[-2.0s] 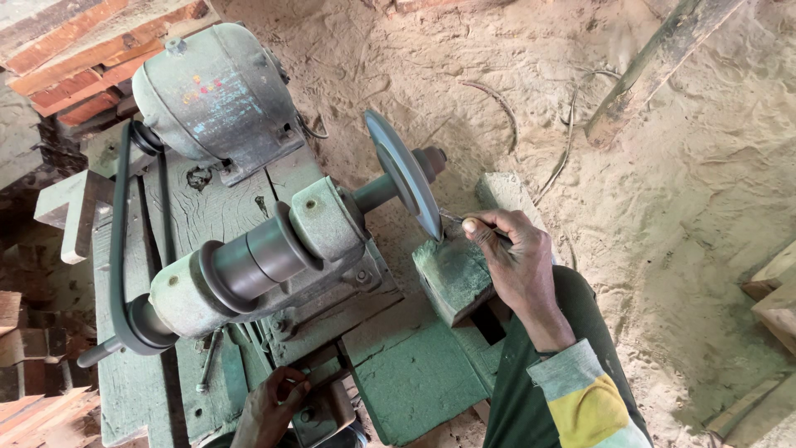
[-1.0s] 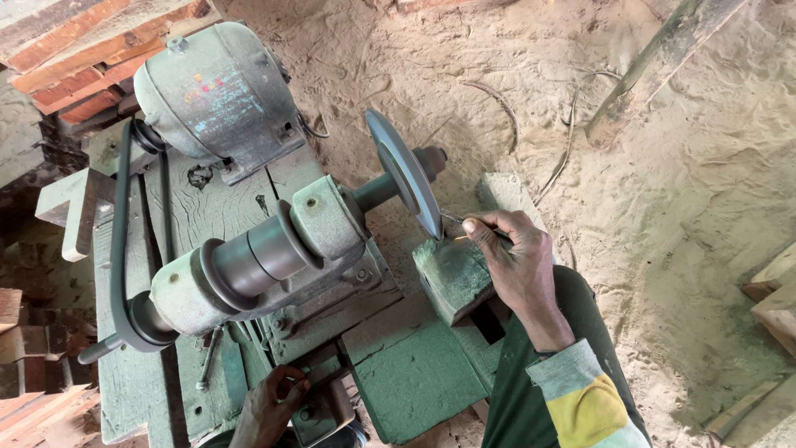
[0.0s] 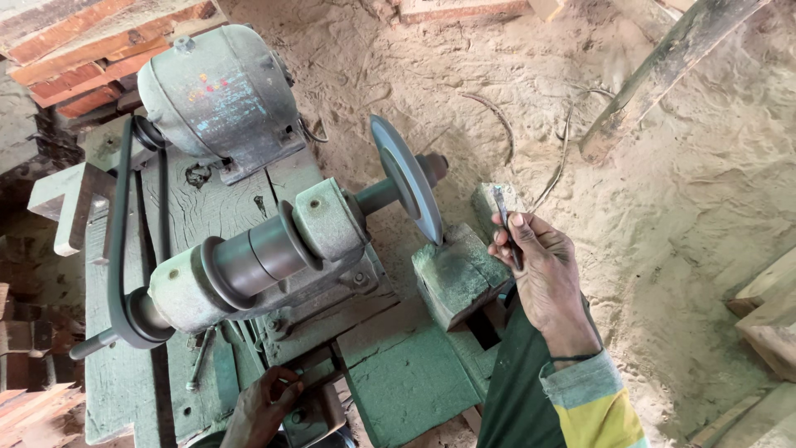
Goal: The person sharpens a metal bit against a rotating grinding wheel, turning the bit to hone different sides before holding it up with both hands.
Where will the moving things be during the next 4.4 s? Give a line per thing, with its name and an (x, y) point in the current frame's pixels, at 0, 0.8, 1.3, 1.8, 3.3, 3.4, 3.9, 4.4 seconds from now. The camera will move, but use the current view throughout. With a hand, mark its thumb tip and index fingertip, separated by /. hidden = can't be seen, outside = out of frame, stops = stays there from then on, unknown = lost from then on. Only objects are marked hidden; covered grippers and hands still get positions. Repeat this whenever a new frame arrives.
small metal bit: (509, 229) (466, 237) (461, 243) (456, 244) (486, 218) (484, 217) (454, 240) (453, 245)
right hand: (518, 219)/(502, 220) (474, 246)/(467, 234) (466, 252)/(461, 237) (462, 253)/(455, 238) (498, 228)/(484, 218) (498, 228)/(482, 219) (462, 246)/(457, 236) (454, 254)/(451, 240)

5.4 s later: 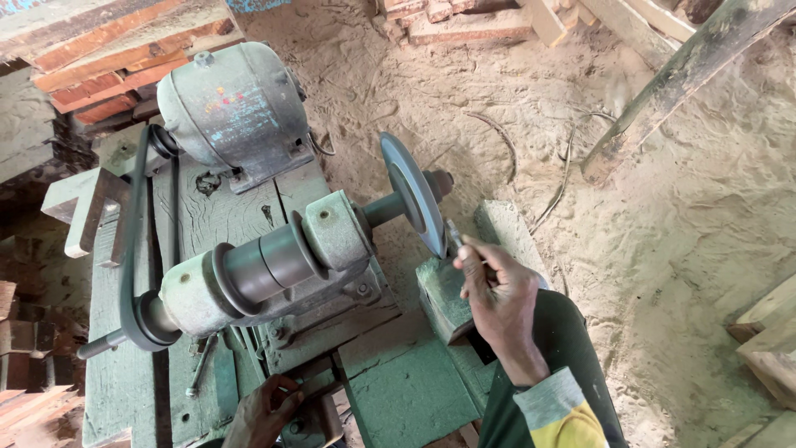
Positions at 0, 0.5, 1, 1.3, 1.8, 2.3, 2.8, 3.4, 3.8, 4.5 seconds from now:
small metal bit: (459, 244) (493, 231) (480, 234) (464, 241) (456, 254) (460, 256) (459, 254) (481, 229) (488, 232) (480, 236)
right hand: (465, 252)/(464, 238) (507, 243)/(490, 233) (493, 248)/(486, 234) (472, 251)/(468, 239) (462, 264)/(459, 253) (463, 265)/(459, 253) (459, 260)/(455, 248) (491, 241)/(483, 232) (501, 243)/(486, 235) (488, 251)/(484, 234)

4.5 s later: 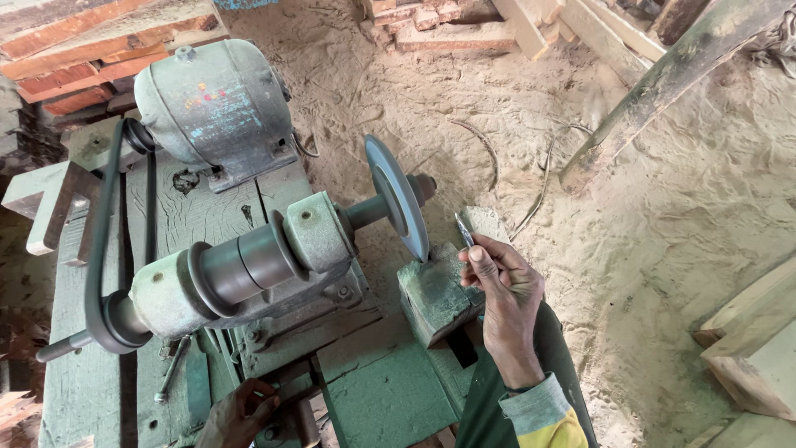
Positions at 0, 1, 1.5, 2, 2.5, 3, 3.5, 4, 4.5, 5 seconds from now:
small metal bit: (468, 239) (457, 269) (459, 269) (461, 267) (465, 251) (465, 259) (457, 266) (460, 265) (449, 249) (476, 235)
left hand: (276, 400)/(267, 395) (273, 395)/(265, 389) (287, 386)/(277, 381) (289, 381)/(279, 378) (286, 384)/(277, 381) (279, 395)/(269, 390) (279, 391)/(269, 386) (278, 396)/(269, 391) (279, 396)/(269, 390) (277, 401)/(267, 398)
right hand: (476, 254)/(472, 237) (450, 262)/(455, 254) (452, 265)/(455, 256) (452, 265)/(455, 253) (465, 256)/(466, 249) (461, 257)/(464, 252) (446, 263)/(453, 255) (448, 260)/(453, 251) (455, 256)/(461, 248) (479, 255)/(484, 241)

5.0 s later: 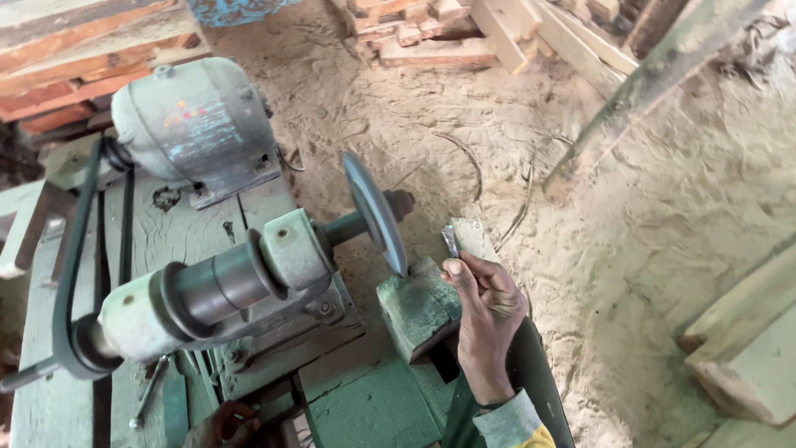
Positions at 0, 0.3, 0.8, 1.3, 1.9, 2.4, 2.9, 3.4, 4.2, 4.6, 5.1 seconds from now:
small metal bit: (453, 248) (446, 252) (445, 252) (362, 293) (305, 380) (311, 376) (308, 381) (307, 378) (311, 379) (312, 390) (270, 412)
flat green metal blade: (174, 407) (174, 407) (174, 407) (174, 407) (174, 407) (191, 437) outside outside outside (182, 441) (90, 429)
left hand: (258, 419)/(247, 416) (255, 421)/(246, 416) (255, 416)/(249, 414) (225, 426)/(220, 427) (200, 389)/(166, 389) (182, 384)/(160, 379) outside outside outside (188, 425)/(197, 426) (240, 412)/(255, 389)
right hand: (456, 267)/(461, 254) (448, 271)/(457, 259) (445, 272)/(456, 261) (365, 313)/(373, 300) (301, 388)/(303, 363) (308, 382)/(306, 361) (307, 386)/(300, 376) (308, 384)/(300, 372) (312, 384)/(304, 374) (312, 393)/(305, 384) (277, 419)/(276, 399)

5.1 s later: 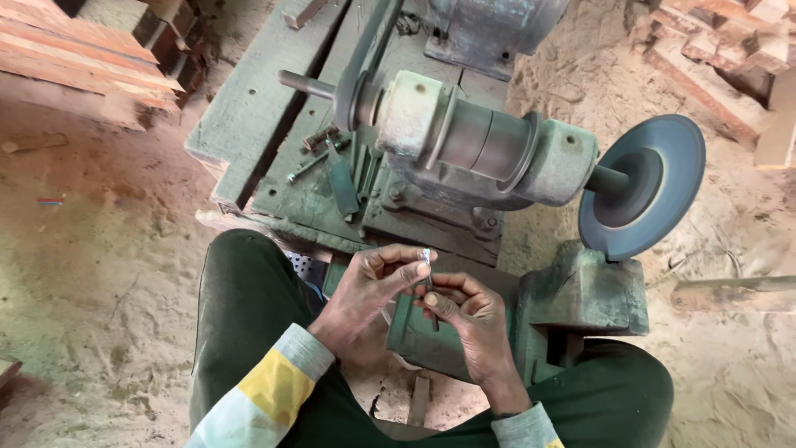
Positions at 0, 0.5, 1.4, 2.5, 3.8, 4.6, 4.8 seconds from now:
small metal bit: (429, 287) (434, 286) (437, 279) (419, 264) stops
left hand: (420, 268)/(430, 260) (427, 277)/(439, 270) (425, 282)/(441, 275) (413, 261)/(428, 248) stops
right hand: (431, 297)/(431, 280) (431, 301)/(439, 281) (432, 296)/(444, 279) (417, 300)/(426, 286) stops

